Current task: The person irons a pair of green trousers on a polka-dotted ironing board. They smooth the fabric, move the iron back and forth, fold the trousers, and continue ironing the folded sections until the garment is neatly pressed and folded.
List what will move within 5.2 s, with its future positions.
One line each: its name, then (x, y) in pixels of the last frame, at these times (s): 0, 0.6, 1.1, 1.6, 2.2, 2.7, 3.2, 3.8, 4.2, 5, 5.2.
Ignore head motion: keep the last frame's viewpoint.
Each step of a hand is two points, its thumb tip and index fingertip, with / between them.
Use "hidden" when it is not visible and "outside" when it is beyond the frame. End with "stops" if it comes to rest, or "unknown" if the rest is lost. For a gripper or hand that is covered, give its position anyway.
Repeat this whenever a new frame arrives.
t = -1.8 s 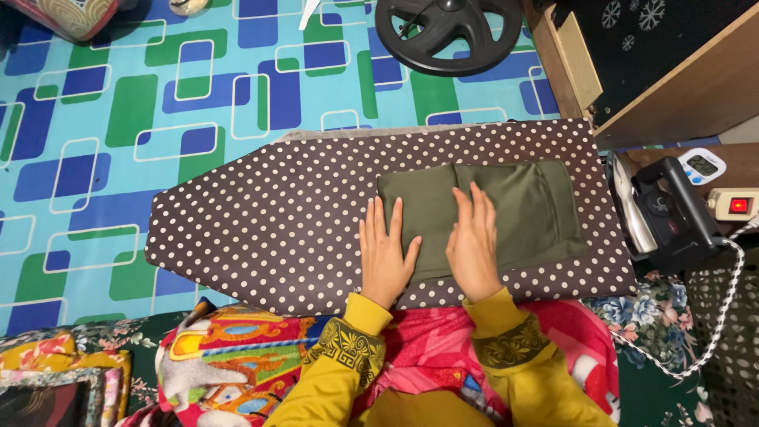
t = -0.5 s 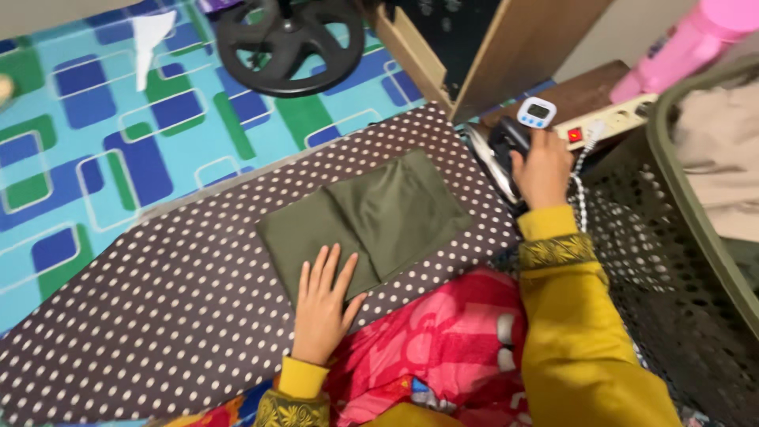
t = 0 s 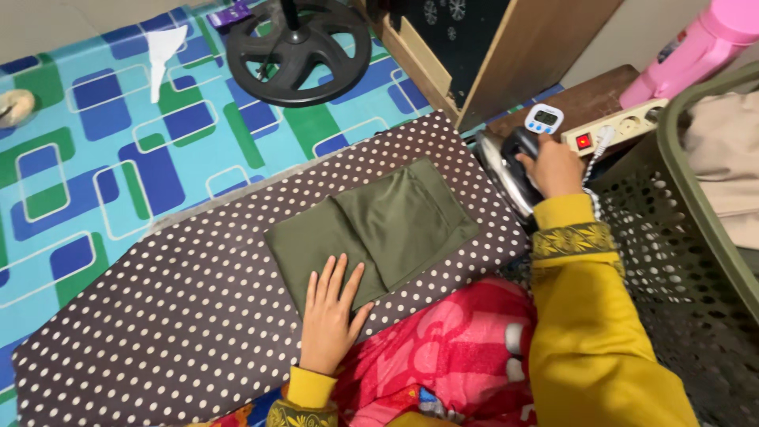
black and silver clothes iron: (510, 170) (354, 234) (300, 261) (306, 259) (306, 252) (308, 238) (311, 264) (334, 295) (318, 298) (325, 290) (312, 298)
left hand: (370, 303)/(360, 263) (318, 309)/(297, 298) (318, 318)/(304, 308) (318, 319)/(302, 311) (315, 322)/(300, 313) (315, 323)/(302, 315) (314, 325)/(305, 319) (270, 258)/(263, 240) (299, 235)/(289, 220) (291, 224)/(291, 222) (288, 224)/(291, 218)
right hand: (517, 157)/(540, 141) (358, 211)/(376, 183) (309, 249)/(310, 215) (338, 253)/(325, 225) (315, 247)/(318, 206) (304, 220)/(314, 192) (312, 249)/(324, 222) (356, 283)/(353, 263) (344, 290)/(341, 272) (351, 282)/(347, 262) (336, 293)/(331, 274)

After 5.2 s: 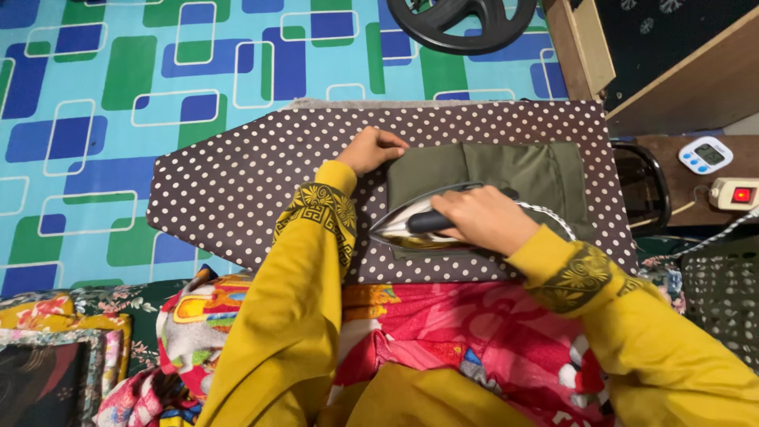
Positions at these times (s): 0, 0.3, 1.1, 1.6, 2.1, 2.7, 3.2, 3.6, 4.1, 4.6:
black and silver clothes iron: (432, 222) (443, 221) (454, 215) (434, 211) (417, 200) (414, 185) (425, 172) (434, 154) (441, 162) (458, 178)
left hand: (400, 153)/(405, 148) (400, 156)/(405, 150) (399, 150)/(405, 147) (407, 261)/(409, 248) (422, 276)/(427, 248) (434, 280)/(429, 244) (434, 279)/(429, 244) (432, 273)/(428, 241) (429, 224)/(410, 183) (408, 211)/(403, 179)
right hand: (441, 230)/(443, 211) (453, 227)/(458, 210) (458, 219)/(470, 201) (441, 215)/(451, 193) (423, 202)/(436, 183) (409, 181)/(431, 163) (421, 167)/(445, 147) (427, 151)/(447, 127) (433, 148)/(458, 125) (448, 157)/(484, 143)

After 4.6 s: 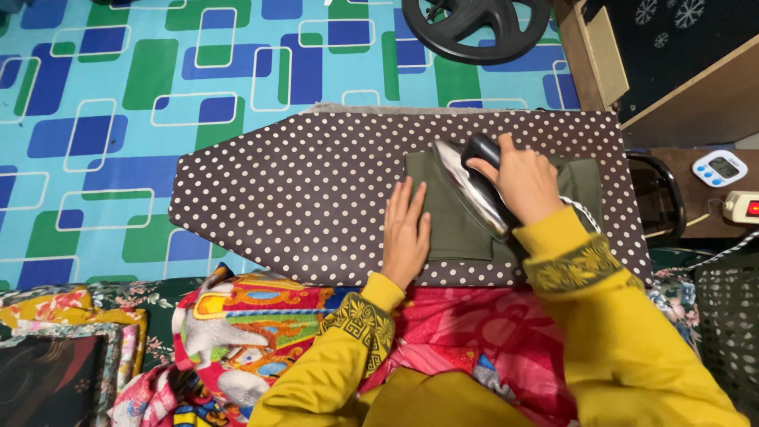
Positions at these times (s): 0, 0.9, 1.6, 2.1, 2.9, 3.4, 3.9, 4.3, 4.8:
black and silver clothes iron: (478, 181) (462, 205) (470, 195) (478, 207) (487, 199) (474, 233) (485, 237) (500, 242) (516, 247)
left hand: (427, 213)/(423, 181) (425, 214)/(416, 184) (426, 215)/(416, 186) (426, 215)/(416, 185) (424, 213)/(415, 183) (418, 222)/(400, 191) (417, 236)/(395, 196) stops
right hand: (469, 161)/(505, 148) (465, 184)/(487, 142) (475, 176)/(504, 133) (487, 190)/(516, 148) (495, 185)/(522, 143) (490, 241)/(475, 195) (504, 249)/(479, 208) (514, 257)/(487, 220) (534, 256)/(508, 217)

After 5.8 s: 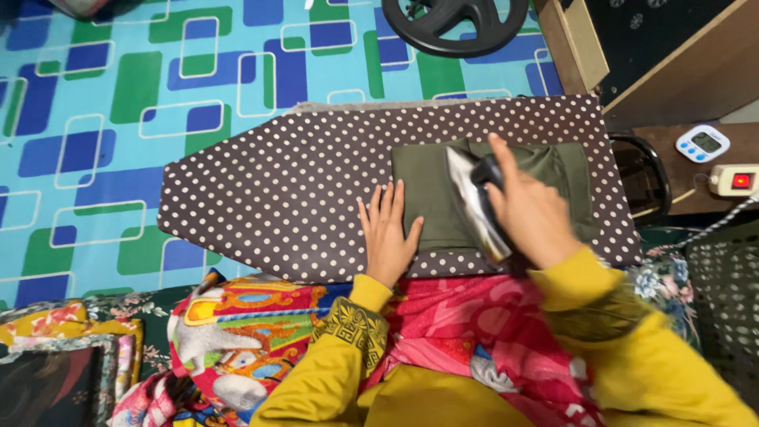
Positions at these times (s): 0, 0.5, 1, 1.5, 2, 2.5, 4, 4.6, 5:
black and silver clothes iron: (480, 202) (468, 198) (470, 190) (490, 179) (502, 174) (510, 176) (437, 197) (476, 195) (501, 213)
left hand: (420, 217)/(399, 180) (420, 222)/(399, 182) (433, 195)/(422, 162) (450, 190)/(434, 157) (450, 188)/(434, 155) (450, 189)/(434, 156) (404, 228)/(399, 195) (404, 223)/(398, 193) (409, 209)/(392, 185)
right hand: (489, 191)/(497, 138) (473, 178)/(482, 132) (481, 169)/(493, 125) (512, 154)/(519, 116) (521, 152)/(526, 107) (532, 158)/(536, 111) (448, 184)/(442, 139) (489, 183)/(492, 136) (511, 198)/(520, 148)

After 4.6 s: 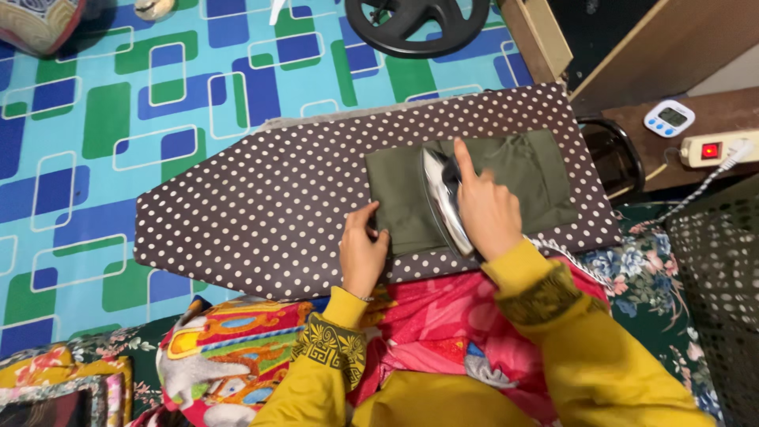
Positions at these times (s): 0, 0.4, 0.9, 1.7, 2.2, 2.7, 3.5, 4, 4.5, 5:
olive green trousers: (512, 178) (512, 178) (512, 178) (512, 178) (512, 178) (482, 190) (486, 175) (502, 191) (465, 222) (466, 214)
black and silver clothes iron: (452, 199) (477, 216) (637, 165) (614, 161) (649, 166) stops
left hand: (385, 233)/(376, 204) (388, 219)/(369, 197) (433, 204)/(414, 169) (431, 203)/(414, 169) (402, 205)/(374, 174) (402, 194)/(374, 169) (551, 177)/(532, 118) (471, 158)/(481, 132) (421, 238)/(426, 200) (433, 216)/(432, 184)
right hand: (464, 185)/(461, 139) (486, 199)/(489, 149) (659, 141)/(688, 106) (626, 136)/(647, 102) (500, 188)/(517, 154) (442, 199)/(456, 167) (530, 164)/(524, 148) (526, 161)/(524, 146) (461, 193)/(444, 182) (505, 200)/(499, 177)

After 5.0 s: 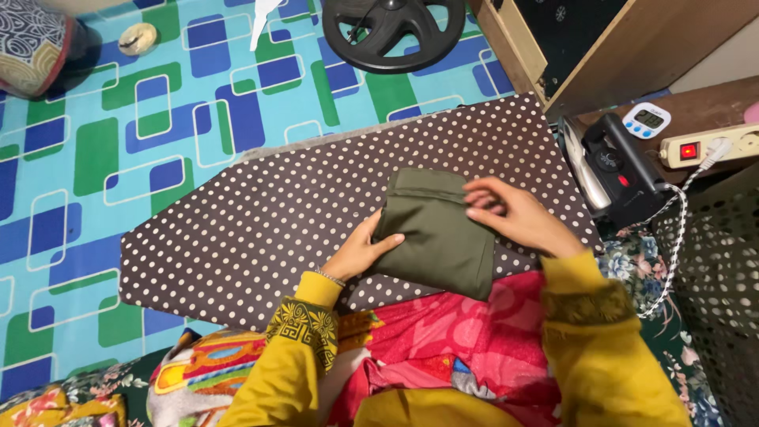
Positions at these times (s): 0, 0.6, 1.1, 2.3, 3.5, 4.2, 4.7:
olive green trousers: (436, 232) (436, 225) (437, 213) (435, 202) (432, 212) (443, 219) (434, 219)
left hand: (402, 237)/(402, 204) (393, 224)/(395, 205) (387, 207)/(382, 207) (395, 163)/(383, 146) (396, 167)/(387, 171) (416, 202)/(408, 175) (412, 206)/(404, 175)
right hand: (472, 218)/(465, 194) (474, 196)/(477, 191) (466, 167)/(470, 166) (485, 163)/(482, 163) (483, 153)/(486, 161) (467, 152)/(472, 158) (423, 219)/(418, 183)

